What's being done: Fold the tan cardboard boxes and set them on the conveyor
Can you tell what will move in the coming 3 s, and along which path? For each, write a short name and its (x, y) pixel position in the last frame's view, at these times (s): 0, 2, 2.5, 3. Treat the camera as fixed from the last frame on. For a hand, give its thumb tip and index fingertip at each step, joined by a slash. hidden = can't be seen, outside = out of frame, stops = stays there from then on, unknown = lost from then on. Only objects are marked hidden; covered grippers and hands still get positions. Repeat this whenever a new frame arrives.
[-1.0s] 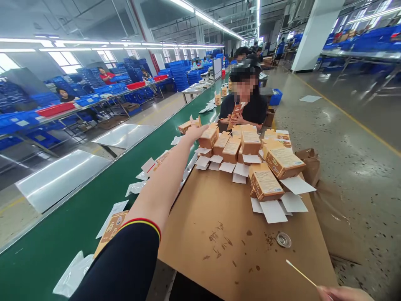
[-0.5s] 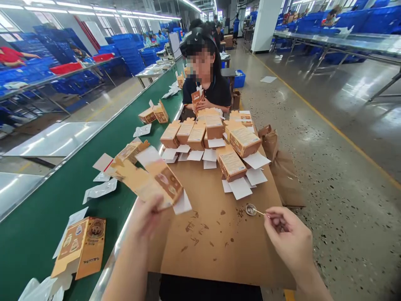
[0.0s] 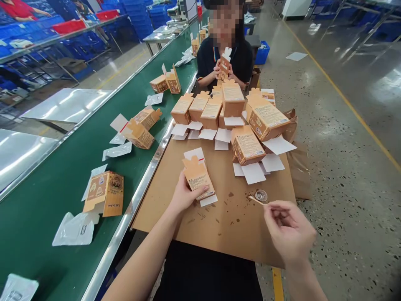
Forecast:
tan cardboard box with red-striped flap: (198, 176) (93, 210) (87, 190) (87, 190)
tan cardboard box: (138, 130) (138, 130) (153, 91) hidden
cotton swab: (259, 202) hidden hidden (267, 202)
left hand: (207, 187)/(195, 173) (117, 212)/(76, 220) (171, 105)/(165, 104) unknown

